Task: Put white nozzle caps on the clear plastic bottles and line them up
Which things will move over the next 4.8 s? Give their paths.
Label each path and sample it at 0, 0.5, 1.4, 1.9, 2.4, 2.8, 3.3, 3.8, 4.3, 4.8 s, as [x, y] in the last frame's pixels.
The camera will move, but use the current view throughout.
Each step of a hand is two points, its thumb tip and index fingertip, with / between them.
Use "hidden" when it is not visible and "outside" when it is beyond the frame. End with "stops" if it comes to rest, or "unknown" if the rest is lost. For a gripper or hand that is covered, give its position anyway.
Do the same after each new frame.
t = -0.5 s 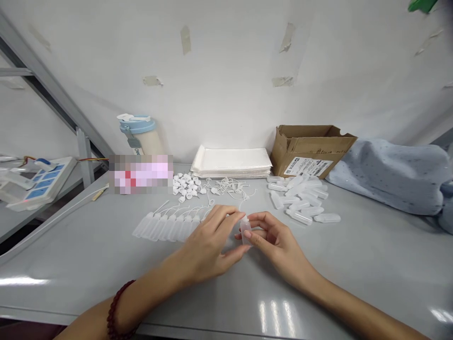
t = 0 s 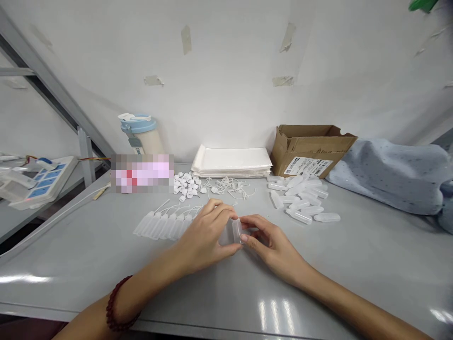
clear plastic bottle: [276, 200] [276, 200] [276, 200] [276, 200] [276, 200] [277, 201] [274, 203] [247, 224] [247, 228] [248, 230]
white nozzle cap: hidden hidden hidden hidden [215, 191] [217, 191] [218, 202] [237, 218] [240, 218] [242, 221]
left hand: [238, 241]/[239, 224] [232, 244]/[233, 231] [229, 235]/[229, 232] [198, 202]/[210, 199] [200, 205]/[217, 199] [212, 201]/[223, 194] [217, 205]/[220, 210] [231, 222]/[239, 219] [232, 226]/[248, 222] [233, 227]/[248, 224]
right hand: [242, 234]/[236, 226] [241, 244]/[230, 233] [238, 248]/[231, 238] [248, 233]/[242, 226] [294, 205]/[290, 206] [281, 205]/[274, 204] [274, 204]/[272, 206] [250, 233]/[245, 218] [249, 237]/[240, 212] [250, 238]/[240, 218]

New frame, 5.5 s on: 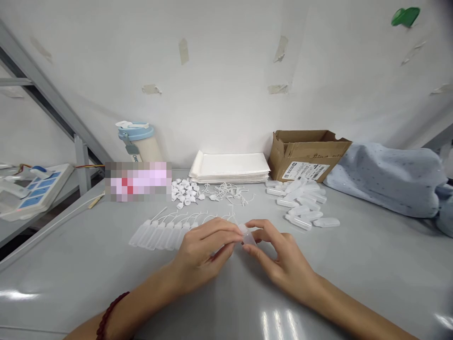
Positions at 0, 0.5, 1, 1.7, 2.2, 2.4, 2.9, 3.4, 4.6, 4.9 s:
clear plastic bottle: [248, 237] [247, 239] [243, 248] [236, 245] stops
clear plastic bottle: [298, 222] [298, 222] [298, 222] [298, 222] [298, 222] [298, 222] [298, 219] [293, 216] [286, 215] [286, 213]
white nozzle cap: hidden hidden hidden hidden hidden hidden hidden [246, 196] [248, 180] [256, 185]
left hand: [232, 239]/[248, 242] [245, 257]/[250, 225] [239, 259]/[244, 234] [237, 255]/[240, 233] [236, 258]/[242, 231] [240, 256]/[240, 227] [232, 202]/[240, 204] [241, 196]/[243, 203] [251, 180]/[251, 180] [256, 184]/[255, 184]
right hand: [248, 244]/[244, 227] [246, 237]/[247, 228] [241, 242]/[240, 243] [245, 248]/[238, 241] [247, 246]/[240, 240] [255, 230]/[249, 222] [302, 221]/[291, 215] [290, 219]/[282, 215] [278, 217]/[271, 211] [275, 214]/[269, 205]

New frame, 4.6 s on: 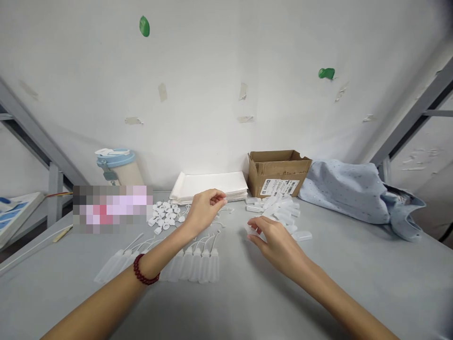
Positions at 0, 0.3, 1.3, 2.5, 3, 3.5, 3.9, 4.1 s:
clear plastic bottle: [256, 232] [254, 231] [248, 232] [231, 253] [223, 261] stops
white nozzle cap: [224, 199] [230, 204] [242, 227] [230, 238] [223, 244] [224, 248] stops
left hand: [226, 200]/[227, 200] [230, 204]/[230, 203] [233, 234]/[246, 232] [233, 263]/[235, 237] [226, 276]/[227, 253] [225, 280]/[225, 258] stops
right hand: [254, 235]/[248, 229] [250, 232]/[245, 224] [242, 233]/[238, 222] [232, 238]/[221, 247] [240, 229]/[239, 229] [240, 234]/[238, 231] [235, 250]/[231, 242] [233, 256]/[230, 244]

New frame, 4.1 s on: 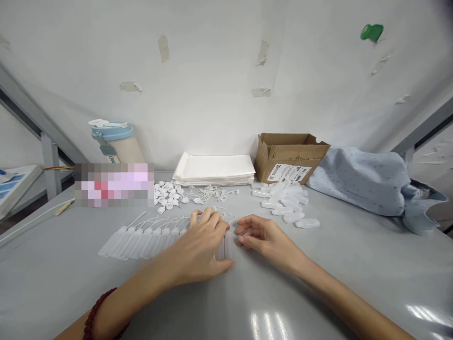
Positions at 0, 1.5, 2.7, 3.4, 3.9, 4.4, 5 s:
clear plastic bottle: [270, 205] [270, 205] [269, 205] [240, 220] [240, 224] [241, 227] [243, 223]
white nozzle cap: hidden [213, 205] [215, 202] [229, 213] [234, 216] [235, 219] [240, 216]
left hand: [228, 260]/[229, 238] [200, 212]/[212, 218] [213, 204]/[216, 209] [226, 217]/[234, 215] [230, 218]/[239, 217] [235, 221]/[237, 222] [233, 223]/[241, 221]
right hand: [239, 239]/[236, 227] [272, 202]/[268, 199] [268, 208]/[258, 202] [244, 225]/[246, 220] [242, 227]/[245, 220] [240, 233]/[233, 211] [243, 227]/[241, 215]

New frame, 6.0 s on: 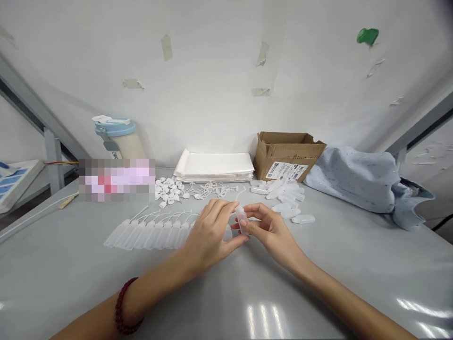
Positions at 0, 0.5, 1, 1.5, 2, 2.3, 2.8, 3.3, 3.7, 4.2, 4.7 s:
clear plastic bottle: [243, 222] [240, 235] [239, 239] stops
white nozzle cap: [239, 209] [239, 221] [237, 226] stops
clear plastic bottle: [291, 213] [291, 213] [291, 213] [291, 213] [291, 213] [291, 213] [291, 213] [287, 212] [285, 211] [282, 210] [276, 205]
white nozzle cap: hidden hidden hidden hidden hidden hidden hidden hidden hidden [199, 195] [195, 184]
left hand: [244, 233]/[242, 207] [243, 246]/[243, 225] [243, 251]/[238, 232] [243, 251]/[235, 230] [240, 249]/[234, 232] [238, 248]/[233, 232] [235, 251]/[233, 232] [215, 202]/[216, 206] [192, 200]/[204, 198] [199, 200]/[203, 201] [199, 183]/[200, 184]
right hand: [240, 219]/[240, 212] [248, 225]/[243, 230] [245, 228]/[238, 235] [244, 229]/[239, 235] [245, 230]/[240, 236] [244, 229]/[241, 237] [244, 230]/[241, 236] [262, 214]/[255, 216] [295, 212]/[284, 213] [299, 214]/[283, 210] [290, 212]/[280, 213]

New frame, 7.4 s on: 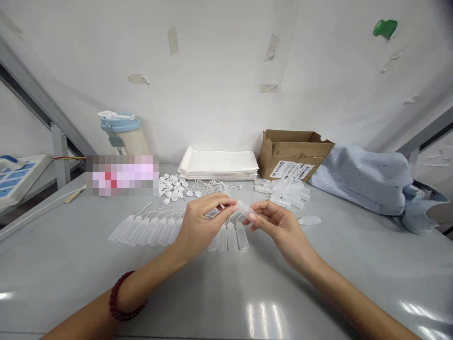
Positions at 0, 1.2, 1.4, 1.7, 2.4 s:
clear plastic bottle: [246, 210] [249, 222] [251, 226] [254, 234] [252, 237]
white nozzle cap: [236, 203] [250, 207] [252, 211] [254, 217] [251, 223]
left hand: [235, 206]/[238, 207] [247, 232]/[257, 214] [252, 236]/[257, 218] [255, 245]/[259, 225] [252, 249]/[254, 225]
right hand: [248, 213]/[249, 214] [247, 218]/[249, 211] [250, 219]/[252, 218] [276, 197]/[267, 209] [284, 186]/[274, 204]

